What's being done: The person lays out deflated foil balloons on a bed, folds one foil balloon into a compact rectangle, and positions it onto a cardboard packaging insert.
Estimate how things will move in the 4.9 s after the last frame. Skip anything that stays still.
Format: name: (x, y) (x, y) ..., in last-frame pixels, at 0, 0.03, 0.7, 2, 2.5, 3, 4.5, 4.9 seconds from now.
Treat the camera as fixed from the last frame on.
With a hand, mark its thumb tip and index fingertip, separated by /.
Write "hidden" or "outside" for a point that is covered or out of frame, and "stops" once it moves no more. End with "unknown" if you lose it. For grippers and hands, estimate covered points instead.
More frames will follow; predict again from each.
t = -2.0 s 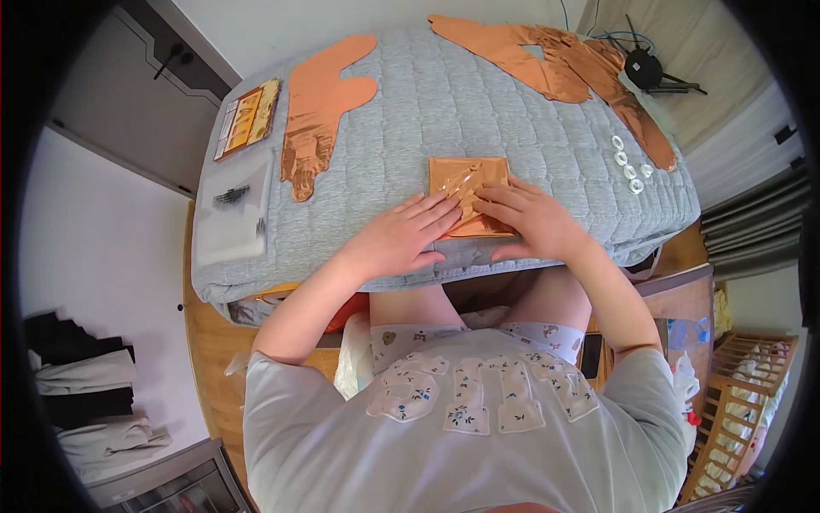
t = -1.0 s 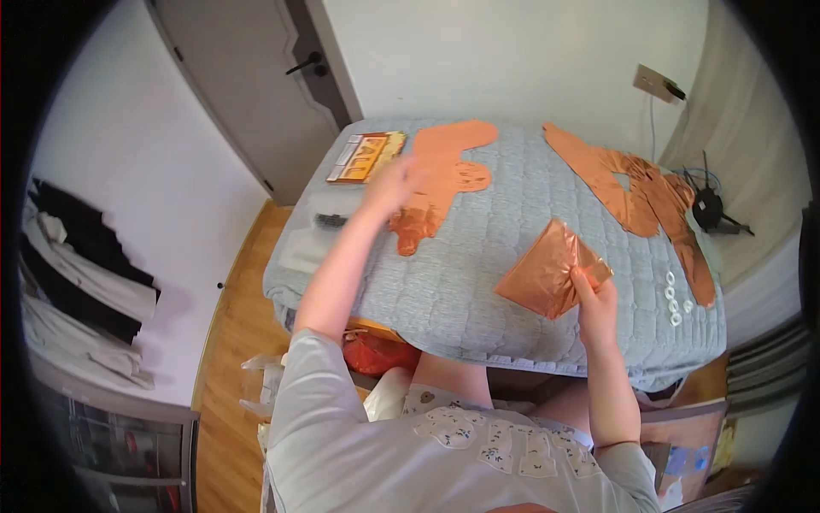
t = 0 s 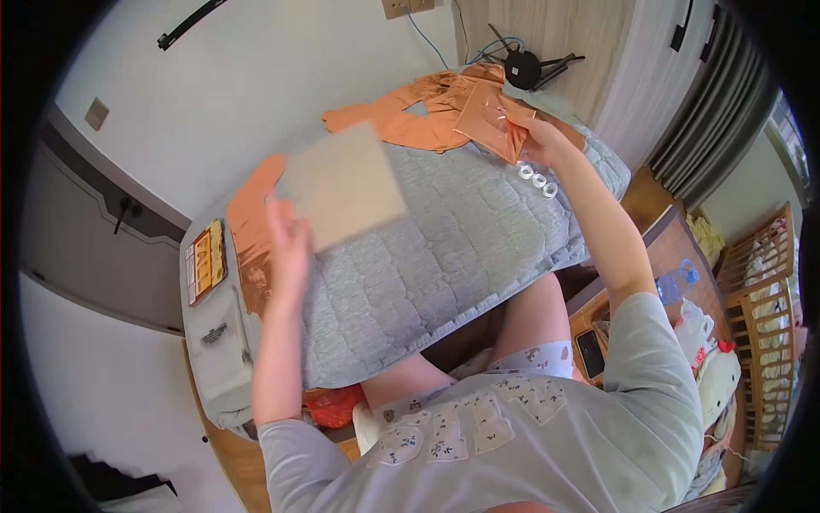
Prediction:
folded copper foil balloon: (492, 122) (490, 124) (406, 193) (414, 246) (419, 245) (407, 251) (409, 244) (410, 245)
cardboard packaging insert: (343, 187) (364, 193) (419, 255) (412, 247) stops
left hand: (302, 221)/(277, 193) (319, 227)/(299, 197) (393, 279)/(375, 236) (407, 286)/(409, 230) unknown
right hand: (509, 115)/(502, 119) (506, 116)/(498, 120) (416, 172)/(409, 179) (425, 259)/(418, 215) (463, 276)/(426, 213) (399, 267)/(383, 219) (402, 267)/(388, 228) (401, 270)/(387, 229)

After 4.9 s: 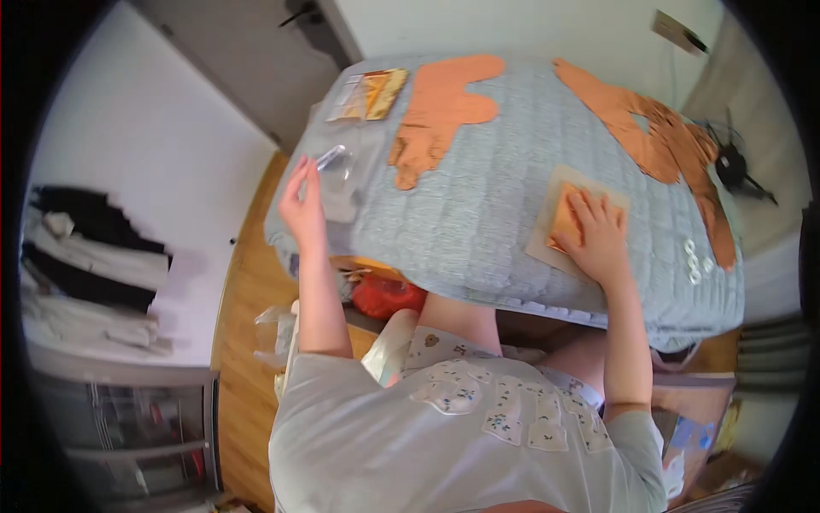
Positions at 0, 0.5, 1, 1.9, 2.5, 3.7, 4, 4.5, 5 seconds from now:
folded copper foil balloon: (584, 223) (596, 239) (605, 205) (590, 240) (576, 231) (511, 209) (496, 206) (491, 202) (588, 186)
cardboard packaging insert: (578, 224) (590, 239) (598, 207) (585, 241) (572, 232) (512, 212) (496, 207) (492, 204) (591, 195)
clear plastic packaging bag: (341, 160) (477, 216) (502, 208) (522, 212) (526, 212) (508, 212) (495, 207) (492, 203) (592, 194)
left hand: (314, 169)/(312, 160) (499, 260)/(497, 228) (534, 227)/(541, 199) (556, 217)/(550, 184) (553, 206)/(553, 182) (557, 211)/(552, 179) (560, 212)/(555, 178) (560, 220)/(556, 183) (586, 254)/(618, 223)
right hand: (562, 236)/(575, 195) (570, 250)/(588, 208) (578, 207)/(601, 175) (564, 253)/(580, 208) (563, 230)/(564, 197) (537, 245)/(537, 224) (530, 258)/(538, 232) (518, 262)/(524, 241) (732, 226)/(730, 227)

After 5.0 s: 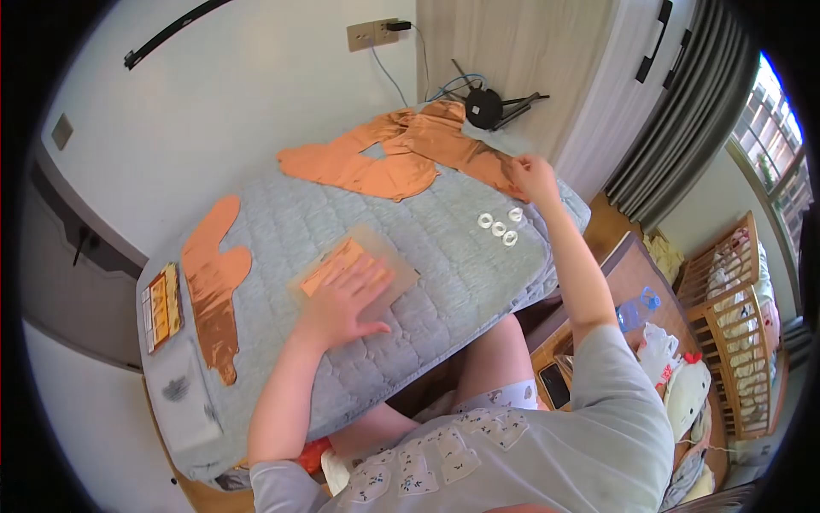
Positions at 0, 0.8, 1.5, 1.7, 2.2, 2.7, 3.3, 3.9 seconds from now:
folded copper foil balloon: (343, 276) (347, 282) (350, 290) (349, 292) (350, 289) (350, 291) (357, 298) (349, 300)
cardboard packaging insert: (352, 280) (352, 287) (354, 294) stops
clear plastic packaging bag: (352, 280) (352, 287) (354, 294) stops
thin clear straw: (501, 151) (464, 201) (400, 274) (395, 285) (390, 289) hidden hidden hidden
left hand: (387, 329)/(393, 281) (375, 300)/(360, 259) (378, 294)/(357, 258) (371, 291)/(350, 258) (372, 293)/(350, 261) (368, 295)/(349, 260) (356, 294)/(336, 252) unknown
right hand: (513, 161)/(513, 163) (477, 206)/(476, 200) (419, 283)/(422, 282) (410, 297)/(407, 290) (405, 282)/(409, 278) (404, 314)/(406, 294) (386, 361)/(373, 320) (381, 359)/(370, 319)

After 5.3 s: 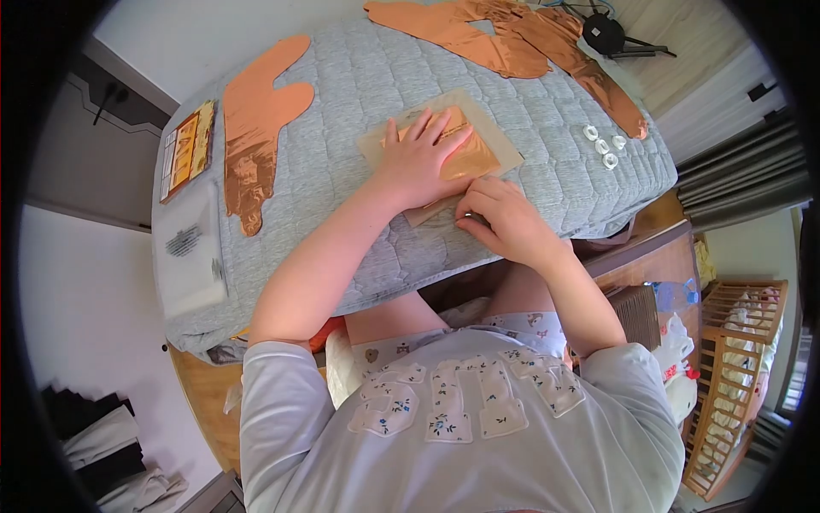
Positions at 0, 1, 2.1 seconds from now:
folded copper foil balloon: (443, 154) (445, 184) (444, 237)
cardboard packaging insert: (441, 156) (442, 186) (444, 235)
clear plastic packaging bag: (441, 156) (442, 186) (444, 232)
left hand: (467, 183)/(468, 129) (463, 226)/(471, 162) (419, 312)/(418, 275)
right hand: (464, 225)/(466, 219) (580, 248)/(578, 246) (510, 270)/(507, 264)

